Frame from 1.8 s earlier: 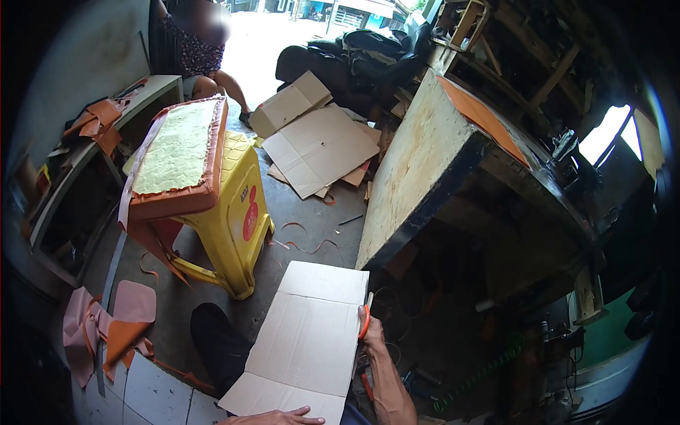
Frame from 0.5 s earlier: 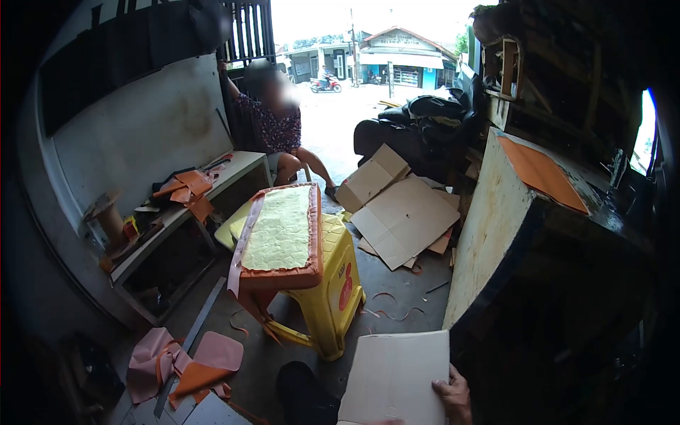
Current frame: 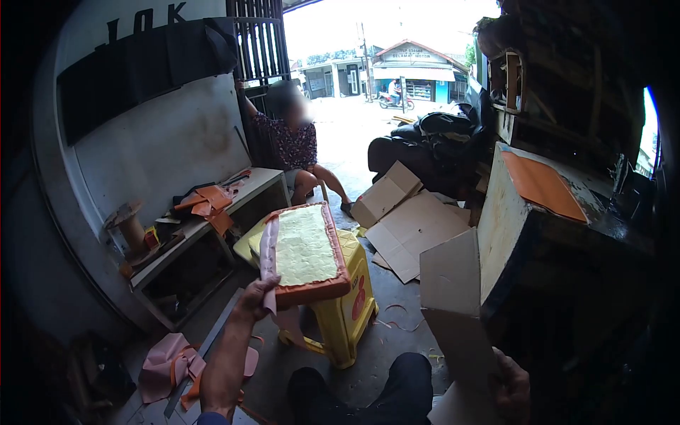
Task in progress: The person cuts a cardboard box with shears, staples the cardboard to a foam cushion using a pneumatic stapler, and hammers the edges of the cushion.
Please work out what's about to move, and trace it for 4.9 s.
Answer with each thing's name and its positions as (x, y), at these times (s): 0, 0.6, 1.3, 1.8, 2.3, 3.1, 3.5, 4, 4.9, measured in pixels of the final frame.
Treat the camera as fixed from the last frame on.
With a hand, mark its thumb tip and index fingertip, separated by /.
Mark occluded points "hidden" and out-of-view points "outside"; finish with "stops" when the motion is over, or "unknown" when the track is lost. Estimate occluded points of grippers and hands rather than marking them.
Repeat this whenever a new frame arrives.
printed cardboard sheet: (459, 329) (388, 379) outside (385, 417) outside outside outside (372, 424) (371, 419)
orange vinyl foam cushion: (304, 251) (322, 371) (302, 416) (320, 407) (325, 404) (321, 403) (329, 399) (337, 398) (336, 396)
left hand: (277, 278)/(285, 280) outside outside/(263, 422) (294, 409)/(296, 412) (303, 416)/(301, 421) outside/(295, 414) outside/(298, 409) outside/(307, 414) (311, 424)/(306, 418)
right hand: (495, 377)/(493, 350) outside/(387, 418) (379, 413)/(399, 389) (413, 388)/(422, 380) (404, 401)/(414, 396) (404, 394)/(415, 389) (403, 395)/(417, 383) outside/(337, 424) outside/(334, 422)

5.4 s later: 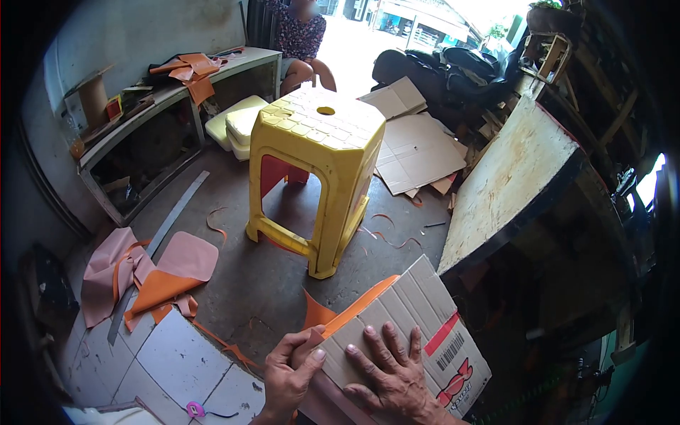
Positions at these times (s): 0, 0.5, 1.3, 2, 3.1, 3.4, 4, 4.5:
orange vinyl foam cushion: (356, 308) (354, 308) (367, 302) (367, 299) (355, 311) stops
blue pneumatic stapler: hidden hidden hidden hidden hidden hidden (518, 382) (496, 341)
left hand: (322, 352)/(315, 334) (340, 355)/(325, 319) (344, 382)/(363, 368) (337, 379)/(357, 371) (346, 390)/(359, 393) (353, 397)/(375, 391) (355, 402)/(371, 394) (353, 402)/(369, 395)
right hand: (346, 390)/(349, 352) (344, 387)/(347, 350) (367, 411)/(375, 385) unknown

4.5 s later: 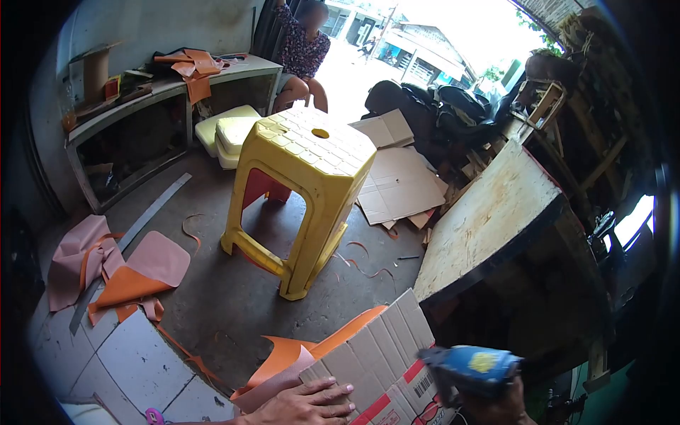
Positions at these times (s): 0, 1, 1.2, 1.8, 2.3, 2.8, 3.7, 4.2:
printed cardboard sheet: (382, 377) (368, 378) (367, 383) (369, 387) (367, 380) (378, 366) (359, 340) (386, 343)
orange vinyl foam cushion: (335, 340) (335, 340) (335, 340) (335, 340) (335, 340) (335, 340) (417, 415) (449, 401)
blue pneumatic stapler: (473, 370) (406, 360) (400, 371) (387, 381) (460, 375) (436, 414) outside outside
left hand: outside/(344, 419) outside/(339, 420) outside/(338, 419) outside/(340, 423) outside/(328, 420) (337, 409)/(344, 388) outside/(221, 405) (395, 423)/(417, 396)
right hand: (474, 386)/(471, 361) (398, 386)/(396, 368) (394, 394)/(393, 378) (384, 405)/(383, 390) (447, 396)/(453, 380) outside/(436, 424) (451, 318)/(458, 307) (436, 384)/(440, 381)

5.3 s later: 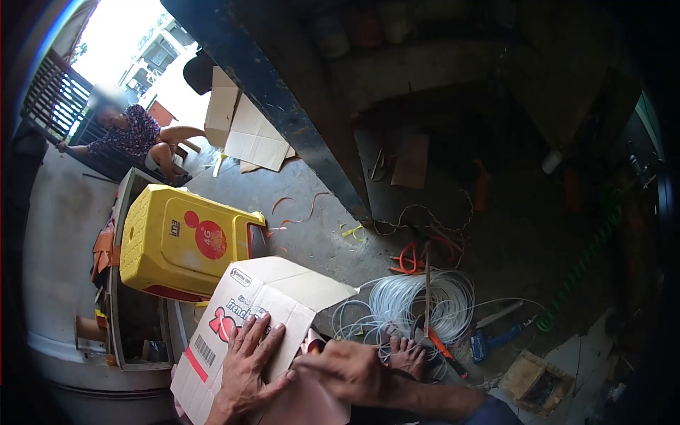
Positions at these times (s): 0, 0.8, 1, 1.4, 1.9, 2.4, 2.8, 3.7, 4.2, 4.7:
printed cardboard sheet: (246, 331) (244, 331) (246, 333) (214, 352) (199, 353) (261, 320) (250, 338) (253, 338) (237, 343) (241, 339)
orange vinyl foam cushion: (313, 388) (326, 401) stops
orange-handled shears: (481, 186) (481, 186) (481, 186) (481, 186) (481, 186) (481, 186) (481, 186) (481, 186) (481, 205) (401, 379)
left hand: (296, 375)/(280, 329) (304, 381)/(287, 338) (305, 384)/(293, 344) (307, 390)/(292, 355) (305, 385)/(297, 358) (314, 404)/(302, 368) (301, 400)/(302, 361) (305, 407)/(303, 367) (309, 404)/(309, 366) (310, 405)/(308, 368)
right hand: (314, 370)/(307, 352) (336, 349)/(331, 330) (328, 343)/(318, 324) (299, 357)/(277, 328) outside/(259, 405) (313, 366)/(310, 355) (334, 379)/(327, 366) (435, 261)/(437, 258) (462, 237)/(464, 225) (393, 411)/(399, 384)

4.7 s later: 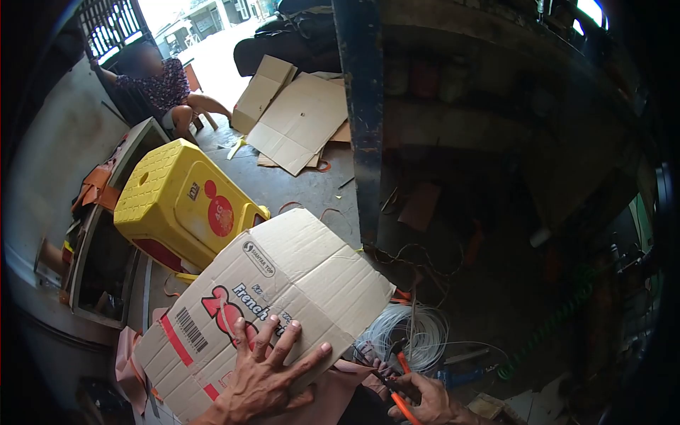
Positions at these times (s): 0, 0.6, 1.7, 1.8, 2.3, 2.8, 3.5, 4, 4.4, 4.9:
printed cardboard sheet: (257, 317) hidden (255, 310) (254, 311) (251, 308) (247, 305) (237, 308) stops
orange-handled shears: (389, 385) (363, 370) (343, 352) (342, 353) (341, 349) (345, 352) (306, 340) (283, 318) (271, 308) (266, 302)
right hand: (387, 409)/(395, 385) (366, 396)/(373, 364) (348, 379)/(361, 359) (347, 378)/(362, 359) (351, 367)/(362, 361) (359, 374)/(367, 359) (323, 361)/(340, 341) (301, 337)/(319, 322) (284, 329)/(309, 312) (278, 323)/(297, 302)

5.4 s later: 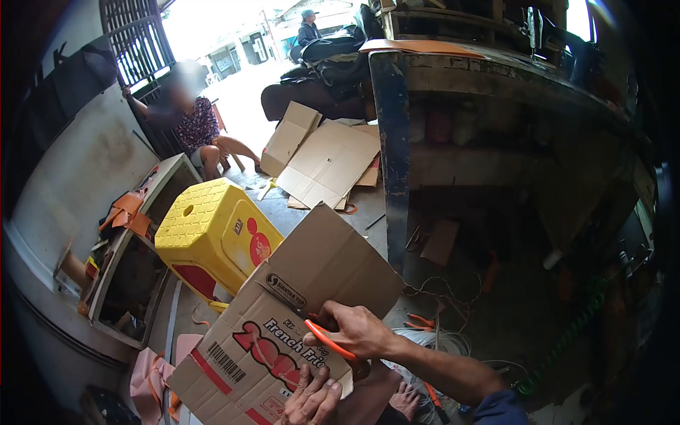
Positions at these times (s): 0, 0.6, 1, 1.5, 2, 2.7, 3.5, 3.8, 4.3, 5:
printed cardboard sheet: (276, 335) (278, 344) (288, 353) (303, 352) (301, 356) (293, 355) (283, 355) (282, 354) (281, 354) (276, 357)
orange-handled shears: (303, 318) (295, 304) (349, 303) (398, 348) (395, 338) (409, 383) (398, 388) (396, 387) (397, 389) (368, 378)
small cardboard flap piece: hidden (311, 264) (337, 298) stops
left hand: (328, 398)/(337, 385) (341, 397)/(347, 382) (353, 394)/(359, 380) (359, 392)/(369, 381) (366, 392)/(373, 376) (360, 396)/(373, 382) (357, 401)/(369, 384) (357, 402)/(368, 385) (357, 401)/(360, 381) (349, 400)/(353, 390)
right hand: (307, 340)/(328, 326) (297, 324)/(320, 312) (348, 326)/(354, 321) (389, 375)/(393, 354) (386, 361)/(391, 345) (411, 406)/(424, 377) (407, 416)/(410, 380) (402, 416)/(406, 383) (402, 413)/(406, 387) (376, 395)/(382, 379)

